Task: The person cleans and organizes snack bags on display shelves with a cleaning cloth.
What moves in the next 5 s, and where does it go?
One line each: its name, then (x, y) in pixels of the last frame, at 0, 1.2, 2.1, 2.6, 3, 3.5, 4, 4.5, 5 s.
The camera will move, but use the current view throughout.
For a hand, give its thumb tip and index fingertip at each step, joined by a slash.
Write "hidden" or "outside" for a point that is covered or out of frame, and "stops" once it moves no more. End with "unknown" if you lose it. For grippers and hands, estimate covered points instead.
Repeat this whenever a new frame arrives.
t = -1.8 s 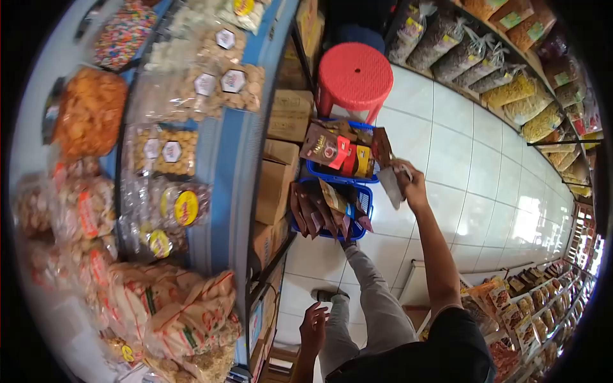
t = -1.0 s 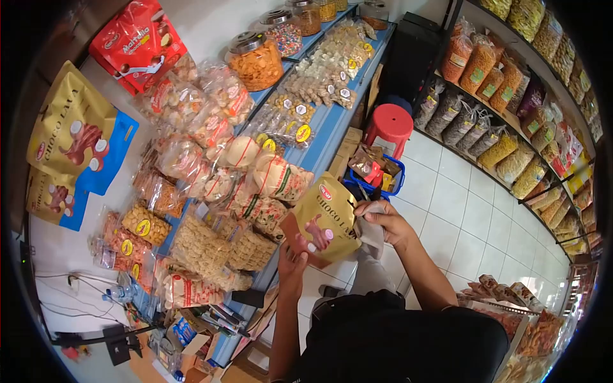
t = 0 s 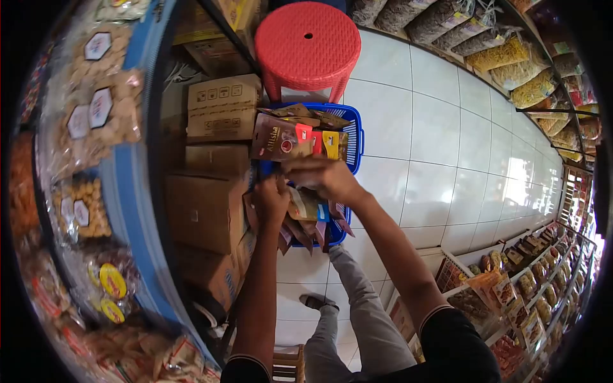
grey cleaning cloth: (303, 176) (346, 178) (323, 189) (338, 155) (335, 146) (369, 134) (373, 174) (361, 332) outside
gold and brown Choco Lava pouch: (300, 158) (317, 140) (317, 140) (317, 140) (317, 140) (317, 140) (317, 140) hidden hidden
gold and brown Choco Lava pouch with yellow sticker: hidden hidden (334, 145) (337, 139) (338, 132) (341, 106) (350, 136) (322, 354) outside
brown and yellow Ailisha pouch: (328, 145) (337, 143) (279, 150) (284, 146) (279, 149) (293, 149) stops
left hand: (282, 180)/(279, 177) (287, 184)/(281, 174) (271, 168)/(266, 163) (277, 158)/(272, 156) (270, 165)/(268, 167) (277, 170)/(277, 167) (289, 183)/(287, 178) (303, 347)/(280, 328) outside
right hand: (313, 181)/(294, 176) (349, 159)/(350, 153) (324, 176)/(319, 174) (332, 142)/(333, 129) (339, 126)/(354, 114) (372, 114)/(368, 114) (374, 150)/(370, 147) (356, 332)/(355, 324) outside

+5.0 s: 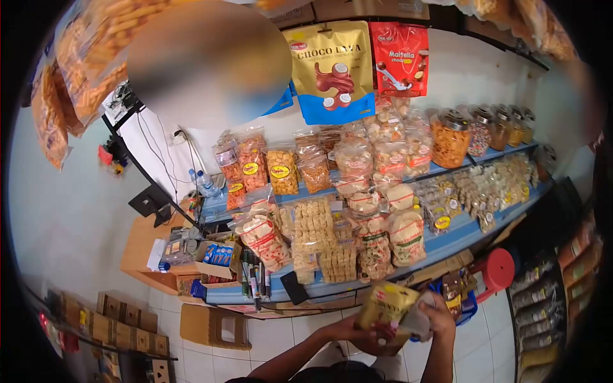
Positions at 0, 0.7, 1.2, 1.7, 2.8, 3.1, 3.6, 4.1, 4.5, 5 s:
grey cleaning cloth: (419, 318) (426, 302) (438, 321) (462, 271) (389, 258) (338, 266) (296, 219) (254, 238) (252, 231) (242, 238)
gold and brown Choco Lava pouch with yellow sticker: (385, 317) (351, 303) (407, 300) (421, 290) (392, 280) (351, 259) (293, 250) (261, 239) (249, 231) (241, 224)
left hand: (374, 335)/(384, 321) (327, 302)/(345, 303) (370, 297)/(389, 291) (391, 289)/(404, 282) (351, 279)/(383, 270) (312, 261)/(348, 256) (258, 245)/(285, 238) (235, 234)/(262, 226) (226, 228)/(252, 215) (222, 223)/(250, 213)
right hand: (419, 306)/(419, 298) (444, 299)/(437, 290) (450, 323)/(432, 318) (458, 291)/(457, 277) (396, 275)/(383, 259) (347, 284)/(332, 269) (306, 227)/(300, 224) (256, 257)/(247, 241) (259, 241)/(254, 234) (249, 252)/(239, 244)

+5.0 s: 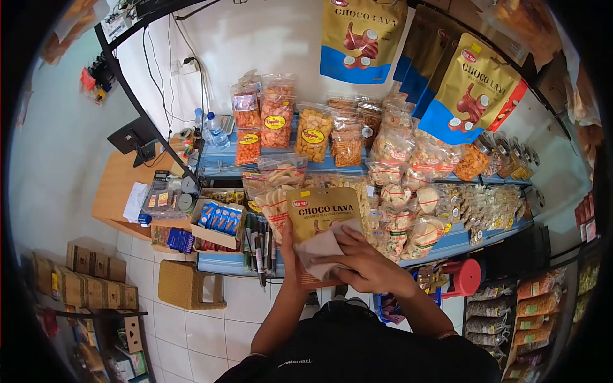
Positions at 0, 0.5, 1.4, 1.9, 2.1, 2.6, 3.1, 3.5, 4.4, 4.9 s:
grey cleaning cloth: (324, 250) (315, 242) (364, 234) (307, 243) (309, 236) (304, 263) (336, 233) (399, 204) (394, 168) (379, 111)
gold and brown Choco Lava pouch with yellow sticker: (326, 233) (316, 232) (324, 226) (321, 233) (318, 230) (321, 223) (295, 220) (359, 126) (382, 70) (368, 47)
left hand: (285, 219)/(322, 209) (281, 222)/(308, 210) (325, 242)/(303, 212) (293, 253)/(312, 230) (291, 251)/(311, 230) (296, 252)/(313, 238) (259, 235)/(287, 211) (371, 174)/(369, 127) (347, 114)/(330, 75) (345, 73)/(336, 47)
right hand: (336, 271)/(319, 258) (328, 264)/(306, 245) (353, 248)/(344, 252) (316, 297)/(302, 235) (321, 284)/(303, 231) (329, 280)/(294, 264) (348, 255)/(330, 233) (378, 218)/(378, 177) (409, 135)/(398, 122) (389, 89)/(384, 82)

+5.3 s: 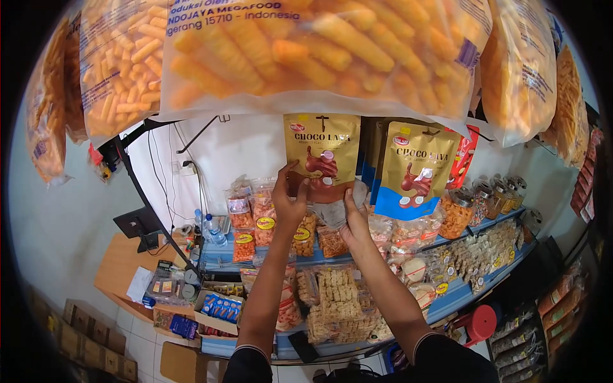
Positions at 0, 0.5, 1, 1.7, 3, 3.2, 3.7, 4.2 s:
grey cleaning cloth: (339, 210) (411, 295) (445, 373) hidden outside outside (408, 378) (416, 328)
brown and yellow Ailisha pouch: (441, 341) (441, 341) (441, 341) (441, 341) (409, 365) (365, 363) (331, 342) (363, 348)
left hand: (306, 181)/(297, 163) (306, 198)/(289, 187) (442, 355)/(443, 349) outside (417, 380)/(409, 366) outside/(387, 376) (333, 366)/(344, 353) (352, 357)/(374, 345)
right hand: (350, 190)/(343, 183) (420, 288)/(412, 282) (448, 367)/(452, 366) (441, 356)/(447, 354) (426, 380)/(423, 377) outside (420, 369)/(407, 368) (417, 343)/(413, 329)

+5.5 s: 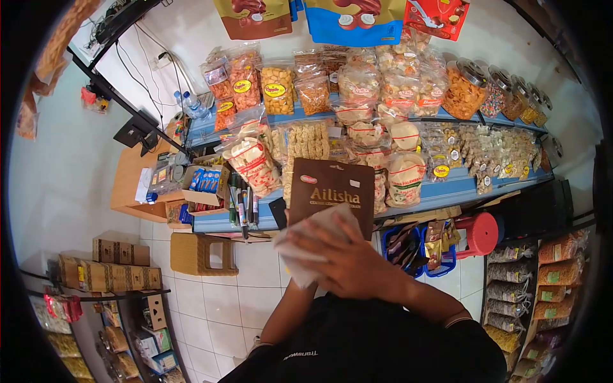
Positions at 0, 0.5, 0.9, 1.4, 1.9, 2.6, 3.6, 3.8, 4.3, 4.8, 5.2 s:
grey cleaning cloth: (311, 244) (342, 223) (335, 278) (325, 165) (273, 16) (288, 9) (370, 184) (420, 249) (436, 268) stops
brown and yellow Ailisha pouch: (330, 211) (314, 215) (295, 201) (275, 149) (235, 19) (252, 8) (244, 6) stops
left hand: (282, 218)/(310, 190) (255, 223)/(285, 191) (243, 215)/(266, 185) (213, 165)/(235, 135) (166, 39)/(171, 21) (205, 20)/(206, 10) (324, 157)/(323, 145) (398, 219)/(397, 213) (362, 270)/(358, 269) (355, 284)/(348, 283) (350, 293)/(345, 290)
right hand: (317, 280)/(291, 252) (351, 252)/(333, 228) (353, 298)/(332, 277) (305, 164)/(303, 159) (243, 21)/(250, 15) (268, 10)/(273, 8) (370, 189)/(370, 181) (423, 251)/(425, 245) (441, 260)/(442, 258) (432, 241)/(432, 239) (435, 250)/(434, 251)

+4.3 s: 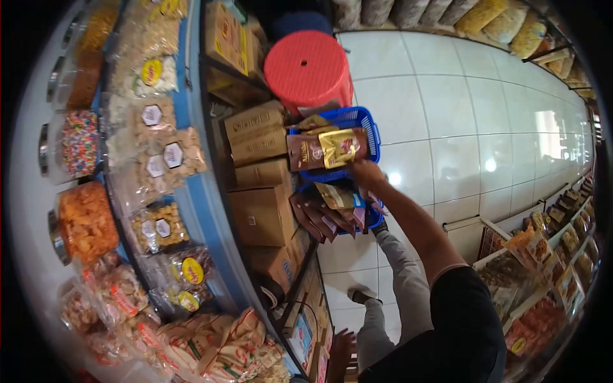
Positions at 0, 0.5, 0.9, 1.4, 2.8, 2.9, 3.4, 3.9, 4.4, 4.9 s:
grey cleaning cloth: (364, 182) (366, 209) (368, 237) (369, 282) outside outside outside outside outside outside
gold and brown Choco Lava pouch: (342, 146) (342, 145) (345, 144) (367, 257) outside outside outside outside outside outside
left hand: (347, 336)/(348, 329) (363, 346)/(362, 341) (373, 344)/(371, 338) (351, 352)/(343, 346) outside outside outside outside outside outside
right hand: (352, 172)/(348, 164) (321, 159)/(318, 156) (335, 158)/(336, 158) (374, 287)/(370, 276) outside outside outside outside outside outside

